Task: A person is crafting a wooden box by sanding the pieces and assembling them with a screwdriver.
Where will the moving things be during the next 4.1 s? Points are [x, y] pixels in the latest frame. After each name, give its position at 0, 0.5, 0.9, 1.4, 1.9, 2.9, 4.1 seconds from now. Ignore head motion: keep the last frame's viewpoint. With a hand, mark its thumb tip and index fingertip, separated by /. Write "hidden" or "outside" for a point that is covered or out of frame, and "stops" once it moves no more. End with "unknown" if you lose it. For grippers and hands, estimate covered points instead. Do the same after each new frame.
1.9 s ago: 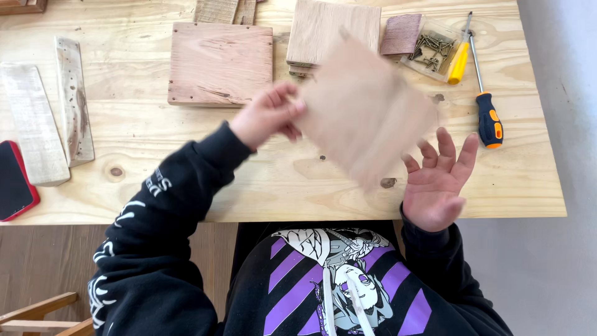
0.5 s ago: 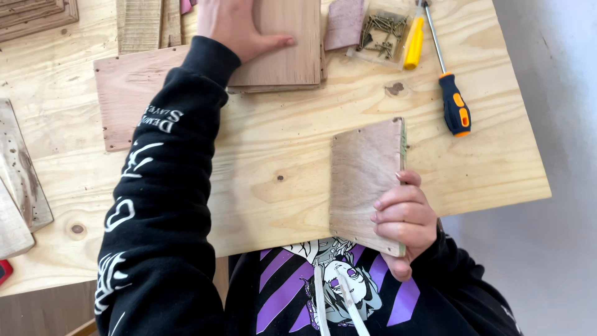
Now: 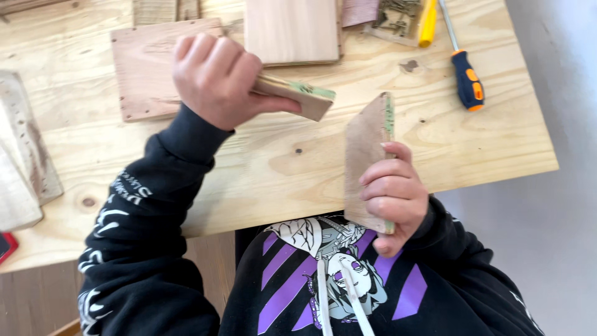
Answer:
plywood panel with corner holes: [369, 163] [360, 169] [354, 167] [356, 169] [356, 168] [354, 158] [392, 151]
plywood panel with green edge: [275, 91] [258, 88] [232, 98] [255, 99] [259, 134] [269, 125] [297, 101]
left hand: [309, 110]/[241, 81] [221, 61]/[198, 80] [205, 51]/[244, 77] [212, 55]/[229, 89] [291, 137]/[235, 125] [243, 124]/[252, 103] [291, 104]/[276, 83]
right hand: [381, 246]/[370, 212] [388, 239]/[373, 211] [385, 238]/[369, 212] [392, 236]/[371, 210] [390, 235]/[370, 211] [358, 228]/[351, 196] [415, 192]/[425, 177]

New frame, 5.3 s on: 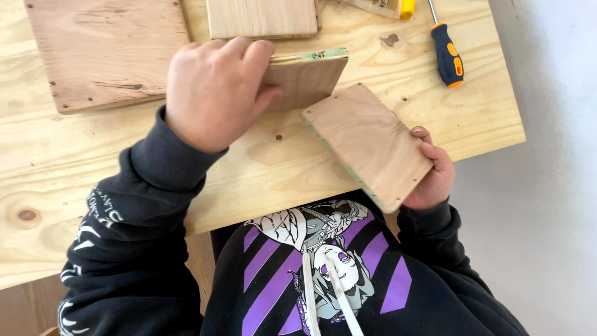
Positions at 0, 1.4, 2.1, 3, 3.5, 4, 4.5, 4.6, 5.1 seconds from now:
plywood panel with corner holes: [368, 147] [384, 121] [348, 123] [346, 126] [350, 125] [351, 124] [361, 115] [364, 114] [359, 111]
plywood panel with green edge: [275, 82] [267, 77] [267, 69] [255, 82] [256, 81] [257, 80] [280, 60] [285, 56] [279, 54]
brass screw: hidden hidden hidden hidden hidden outside [393, 16] [395, 17] [370, 32]
left hand: [280, 92]/[257, 65] [307, 77]/[312, 39] [303, 75]/[314, 32] [322, 72]/[345, 61] [323, 69]/[347, 60] [323, 67]/[349, 61] [343, 63]/[360, 53] [345, 63]/[360, 53] [332, 60]/[344, 43]
right hand: [422, 147]/[417, 138] [381, 168]/[394, 145] [336, 181]/[358, 125] [401, 185]/[423, 102] outside outside [360, 36]/[362, 20] [364, 37]/[366, 25] [347, 47]/[345, 42]

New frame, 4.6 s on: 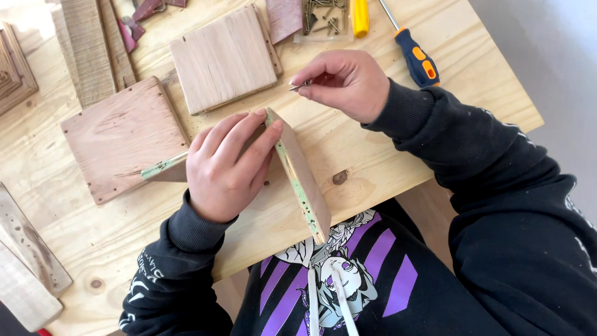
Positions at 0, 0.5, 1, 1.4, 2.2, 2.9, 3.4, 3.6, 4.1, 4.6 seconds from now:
plywood panel with corner holes: [298, 177] [296, 173] [288, 179] [283, 186] [279, 188] [272, 188] stops
plywood panel with green edge: [207, 154] [204, 152] [194, 162] [192, 166] [190, 166] [193, 164] [191, 169] [187, 171] stops
yellow screwdriver: [360, 16] [360, 16] [360, 16] [360, 16] [360, 16] [360, 16] [360, 16] [360, 16] [345, 9] outside
brass screw: [299, 86] [284, 103] [271, 110] [273, 111] [252, 122] stops
left hand: [268, 137]/[278, 126] [258, 136]/[263, 120] [238, 128]/[249, 106] [244, 134]/[251, 115] [247, 137]/[256, 126] [246, 137]/[248, 124] [242, 138]/[248, 128] [238, 139]/[248, 132] [237, 142]/[249, 131] [239, 137]/[249, 132]
right hand: [299, 92]/[295, 84] [285, 106]/[283, 101] [280, 112]/[277, 104] [284, 111]/[288, 104] [446, 123]/[433, 110] [418, 197]/[425, 186] [409, 230]/[396, 223] [374, 106]/[368, 85] [340, 36]/outside outside

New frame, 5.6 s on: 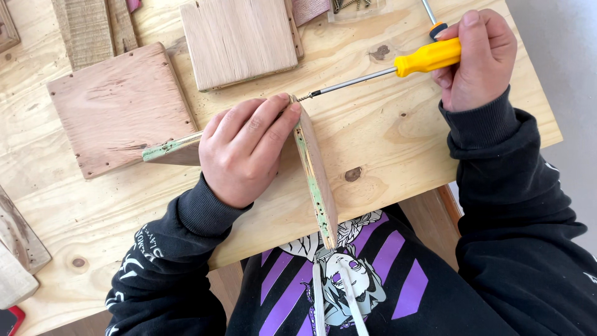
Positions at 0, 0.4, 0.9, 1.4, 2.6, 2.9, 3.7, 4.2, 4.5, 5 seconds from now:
plywood panel with corner holes: [313, 175] [308, 174] [296, 183] [295, 183] [306, 179] [305, 175] [296, 179] stops
plywood panel with green edge: [217, 140] [210, 143] [203, 150] [200, 151] [200, 139] stops
yellow screwdriver: [410, 63] [406, 60] [403, 60] [404, 59] [405, 66] [401, 62] [407, 67] [402, 68] [402, 66] [397, 65]
brass screw: [305, 97] [301, 103] [282, 115] [283, 113] [285, 108] [286, 107] [282, 109] [274, 111] stops
left hand: [281, 116]/[296, 109] [260, 113]/[278, 91] [256, 118]/[275, 106] [254, 122]/[271, 105] [247, 115]/[274, 106] [241, 115]/[273, 97] stops
right hand: [475, 12]/[450, 34] [467, 4]/[450, 29] [464, 35]/[448, 20] [470, 28]/[447, 24] [478, 35]/[444, 30] [456, 36]/[438, 30] [464, 44]/[440, 43] [458, 55]/[436, 41] [457, 51]/[438, 41] [441, 51]/[436, 37]

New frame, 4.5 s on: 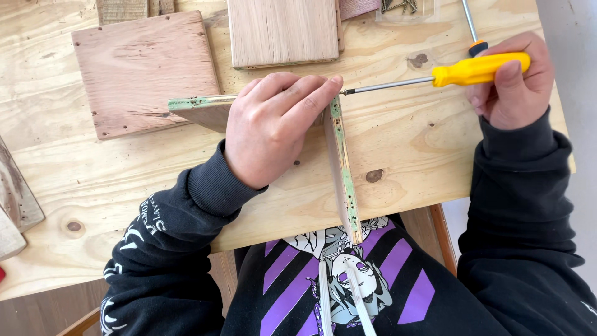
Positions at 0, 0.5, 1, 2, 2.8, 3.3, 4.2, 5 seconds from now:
plywood panel with corner holes: [342, 165] [344, 167] [345, 165] [345, 167] [341, 170] [342, 171] [324, 173] [342, 160]
plywood panel with green edge: [247, 112] [249, 110] [251, 108] [250, 110] [249, 114] [247, 116] [236, 120] [258, 101]
yellow screwdriver: [451, 74] [446, 72] [448, 76] [441, 78] [466, 76] [433, 113] stops
brass screw: hidden hidden hidden hidden hidden hidden outside [372, 121]
left hand: [301, 92]/[334, 81] [300, 95]/[334, 83] [302, 92]/[336, 82] [300, 94]/[334, 83] [310, 96]/[334, 93] [315, 100]/[334, 93] [299, 101]/[320, 99] [292, 105]/[292, 72]
right hand: [514, 66]/[490, 55] [496, 64]/[490, 51] [510, 70]/[487, 58] [502, 71]/[482, 50] [510, 67]/[500, 63] [466, 86]/[476, 55] outside [369, 94]/[363, 72]

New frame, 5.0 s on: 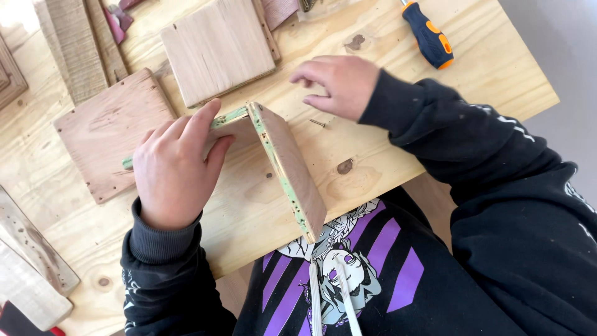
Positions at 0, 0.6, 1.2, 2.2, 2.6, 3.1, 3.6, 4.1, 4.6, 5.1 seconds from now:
plywood panel with corner holes: [289, 171] [286, 171] [275, 177] [276, 177] [290, 169] stops
yellow screwdriver: [367, 101] [367, 101] [367, 101] [367, 101] [356, 94] [368, 84] [370, 101] [365, 98] [358, 63] [359, 62]
brass screw: [318, 123] [304, 124] hidden hidden [278, 115] stops
left hand: [227, 135]/[214, 107] [226, 137]/[214, 108] [205, 133]/[205, 136] [206, 126]/[207, 130] [226, 137]/[212, 111] [227, 137]/[215, 109] [228, 134]/[216, 108] stops
right hand: [306, 100]/[294, 81] [317, 118]/[320, 120] [298, 107]/[292, 113] [289, 112]/[270, 91] [353, 107]/[358, 91] [380, 95]/[381, 73] [384, 107]/[381, 88] [380, 102]/[376, 82] [389, 52]/[383, 34] [382, 46]/[382, 39]

